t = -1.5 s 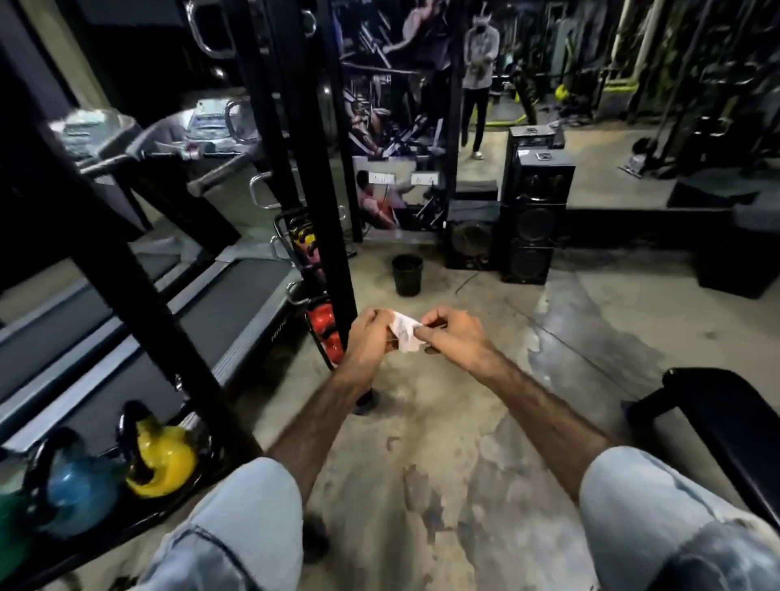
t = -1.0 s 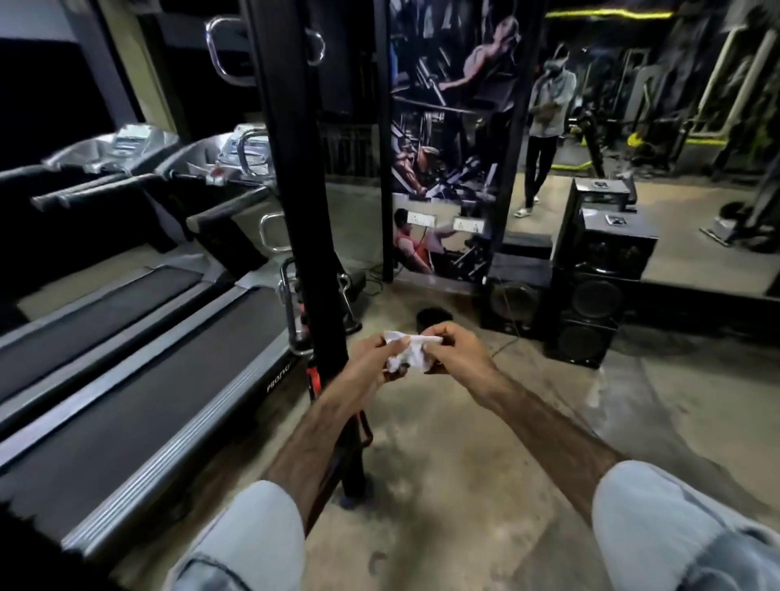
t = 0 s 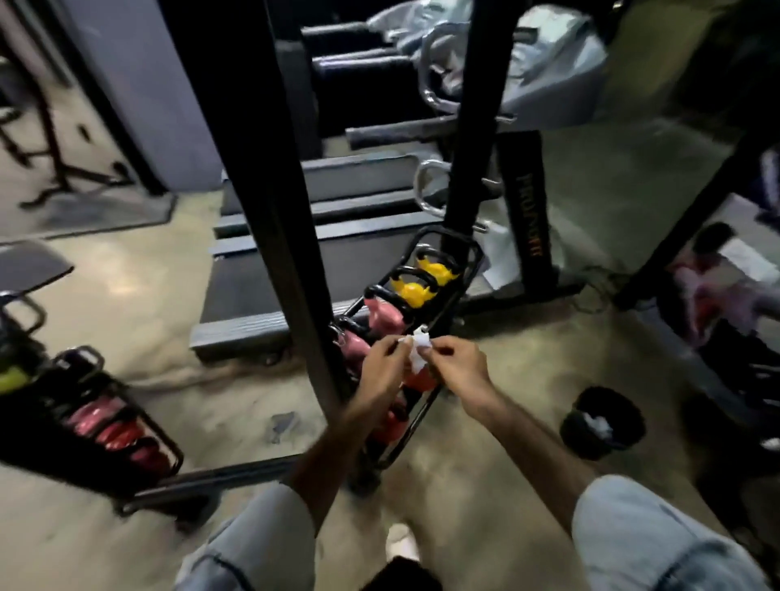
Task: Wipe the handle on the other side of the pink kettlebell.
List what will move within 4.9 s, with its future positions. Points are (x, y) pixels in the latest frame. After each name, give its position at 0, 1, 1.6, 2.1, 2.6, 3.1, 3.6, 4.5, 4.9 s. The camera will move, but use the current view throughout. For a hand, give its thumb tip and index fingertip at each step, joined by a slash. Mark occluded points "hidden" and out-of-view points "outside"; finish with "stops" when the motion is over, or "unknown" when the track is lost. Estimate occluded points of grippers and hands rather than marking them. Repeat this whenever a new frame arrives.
crumpled white wipe: (418, 349) (385, 341) (370, 328) (368, 328) (365, 330) (371, 340) (373, 345) (363, 324) (364, 319)
left hand: (413, 337)/(423, 346) (355, 337)/(353, 322) (370, 324)/(357, 315) (367, 324)/(355, 316) (360, 324)/(352, 318) (371, 352)/(365, 343) (370, 346)/(372, 340) (364, 325)/(352, 321) (374, 319)/(368, 319)
right hand: (419, 349)/(423, 346) (385, 337)/(382, 336) (373, 323)/(369, 322) (372, 324)/(367, 322) (369, 327)/(359, 323) (387, 341)/(366, 314) (386, 332)/(365, 320) (383, 335)/(365, 319) (378, 340)/(367, 327)

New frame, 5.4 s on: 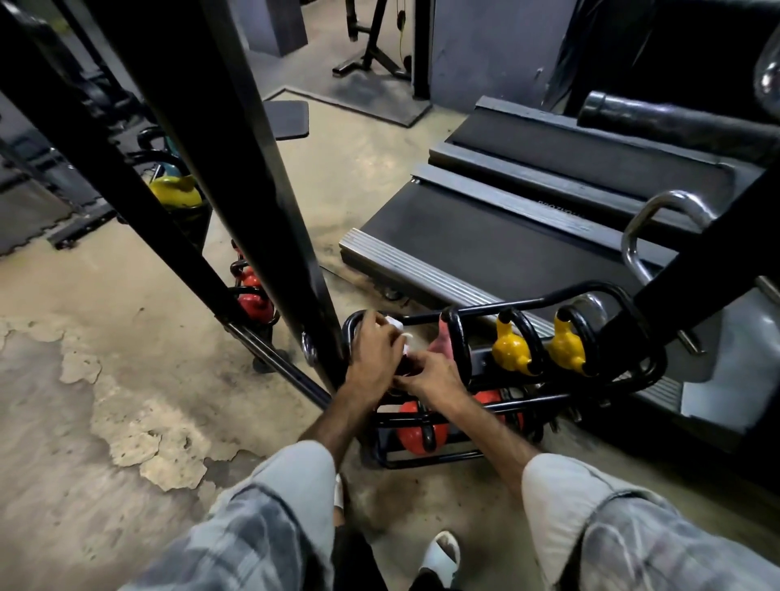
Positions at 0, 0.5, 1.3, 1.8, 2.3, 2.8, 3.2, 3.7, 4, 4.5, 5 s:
crumpled white wipe: (396, 327) (394, 333) (394, 333) (398, 325) (403, 315) (405, 318) (407, 320) (400, 312) (396, 320) (417, 321) (510, 356)
left hand: (404, 335)/(400, 333) (385, 328)/(388, 330) (396, 320)/(405, 336) (396, 329)/(394, 316) (407, 309)/(388, 310) (407, 318)/(396, 313) (406, 319)/(400, 315) (407, 307)/(404, 317) (399, 312)/(397, 315) (415, 307)/(413, 312) (446, 337)/(455, 334)
right hand: (388, 384)/(393, 372) (386, 365)/(392, 338) (387, 364)/(411, 338) (395, 367)/(402, 347) (382, 368)/(402, 352) (380, 365)/(401, 351) (383, 360)/(399, 349) (383, 363)/(398, 351) (384, 367)/(399, 354) (429, 347)/(428, 323) (514, 362)/(513, 365)

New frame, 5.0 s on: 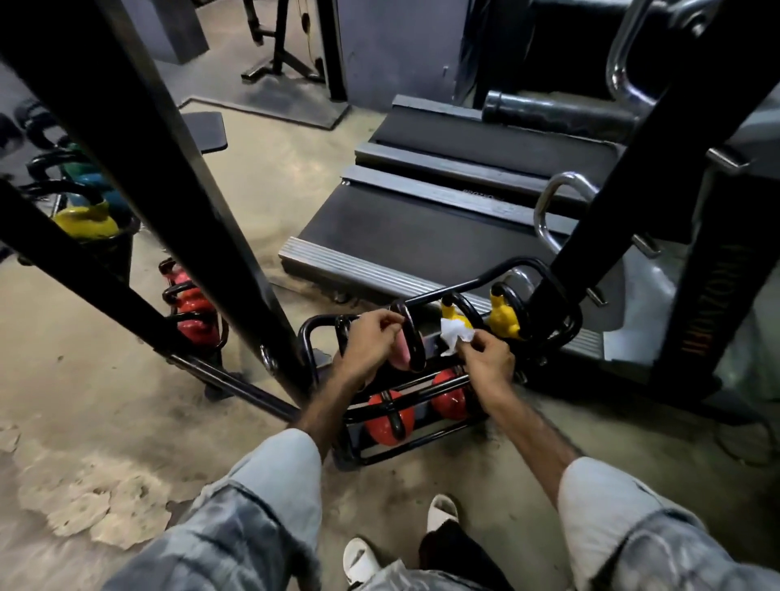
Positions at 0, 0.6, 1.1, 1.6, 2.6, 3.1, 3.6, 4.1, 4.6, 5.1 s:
crumpled white wipe: (456, 333) (428, 340) (428, 337) (426, 347) (414, 342) (409, 340) (427, 344) (427, 336) (429, 327) (406, 310)
left hand: (398, 326)/(406, 322) (409, 333)/(414, 311) (405, 339)/(413, 313) (402, 333)/(410, 313) (398, 322)/(410, 310) (406, 316)/(409, 308) (408, 323)/(411, 312) (405, 323)/(410, 311) (408, 318)/(415, 305) (409, 339)/(403, 325)
right hand: (460, 337)/(460, 340) (427, 340)/(424, 347) (424, 337)/(423, 344) (429, 353)/(427, 349) (413, 360)/(408, 355) (421, 361)/(412, 358) (431, 343)/(429, 341) (429, 347)/(441, 342) (425, 337)/(430, 332) (413, 314)/(407, 306)

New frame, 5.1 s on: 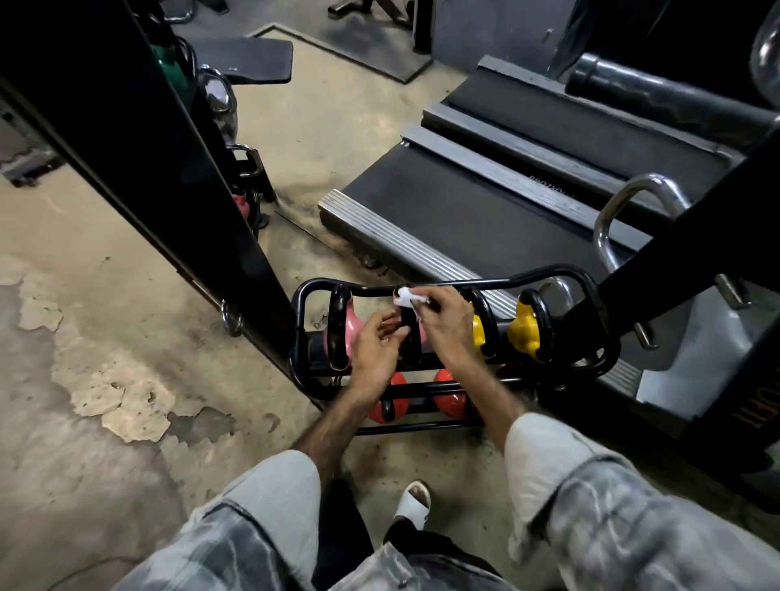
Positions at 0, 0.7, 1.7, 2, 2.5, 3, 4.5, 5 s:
crumpled white wipe: (409, 297) (408, 290) (400, 310) (398, 307) (403, 284) (400, 280) (396, 283) (397, 287)
left hand: (404, 331)/(401, 313) (422, 340)/(407, 328) (415, 348)/(430, 324) (412, 346)/(427, 327) (412, 337)/(428, 315) (412, 336)/(421, 331) (391, 277)/(393, 269) (397, 298)/(399, 289)
right hand: (416, 303)/(412, 294) (408, 289)/(408, 288) (405, 308)/(400, 304) (404, 301)/(403, 300) (409, 284)/(407, 285) (410, 279)/(415, 289) (406, 312)/(418, 279) (407, 319)/(416, 288)

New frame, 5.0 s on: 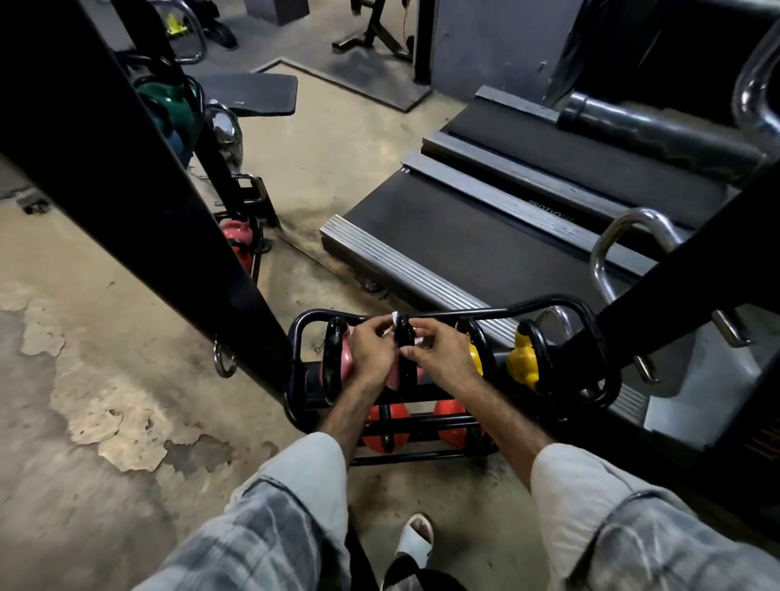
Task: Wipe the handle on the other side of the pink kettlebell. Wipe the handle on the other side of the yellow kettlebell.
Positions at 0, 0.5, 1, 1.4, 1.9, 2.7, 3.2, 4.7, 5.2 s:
crumpled white wipe: (394, 319) (390, 327) (393, 331) (396, 325) (520, 361) (500, 367) (500, 372) (494, 374) (474, 368)
left hand: (393, 330)/(395, 321) (398, 349)/(398, 332) (393, 335)/(395, 326) (386, 334)/(386, 319) (463, 371)/(475, 355) (494, 346)/(487, 327) (495, 348)/(489, 324) (486, 394)/(492, 389) (498, 398)/(486, 385)
right hand: (403, 352)/(412, 321) (399, 352)/(406, 322) (402, 350)/(409, 320) (420, 344)/(424, 323) (518, 364)/(521, 353) (501, 373)/(504, 371) (507, 373)/(502, 368) (497, 383)/(499, 382) (489, 379)/(475, 373)

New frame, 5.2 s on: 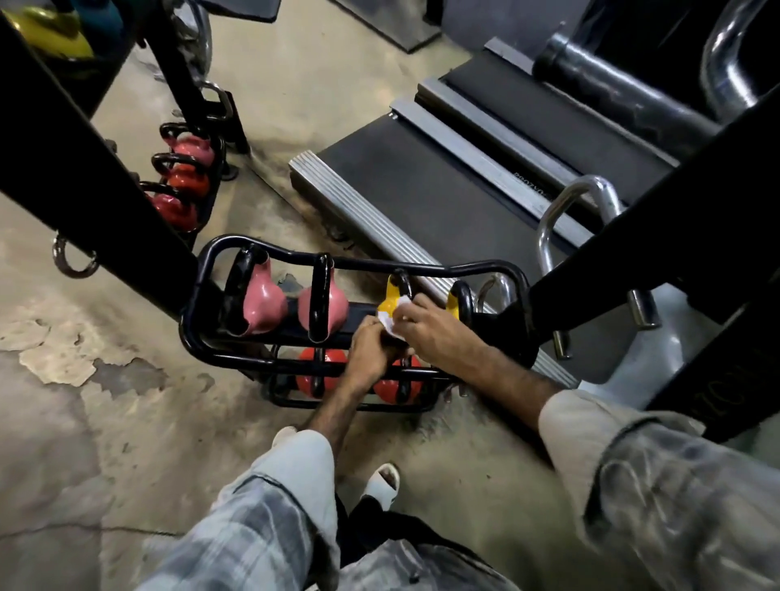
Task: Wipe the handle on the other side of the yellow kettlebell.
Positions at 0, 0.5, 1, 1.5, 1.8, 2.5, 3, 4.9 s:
crumpled white wipe: (392, 320) (390, 325) (414, 303) (408, 276) (399, 273) (416, 288) (405, 273) (394, 281)
left hand: (412, 353)/(404, 340) (412, 354)/(399, 336) (406, 330)/(392, 301) (407, 327)/(411, 302) (406, 321)/(406, 308) (412, 322)/(417, 297) (404, 318)/(412, 290) unknown
right hand: (406, 333)/(393, 325) (405, 329)/(398, 331) (415, 301)/(416, 298) (412, 278)/(411, 274) (405, 269)/(403, 267) (414, 288)/(411, 289) (405, 275)/(407, 272) (395, 276)/(393, 275)

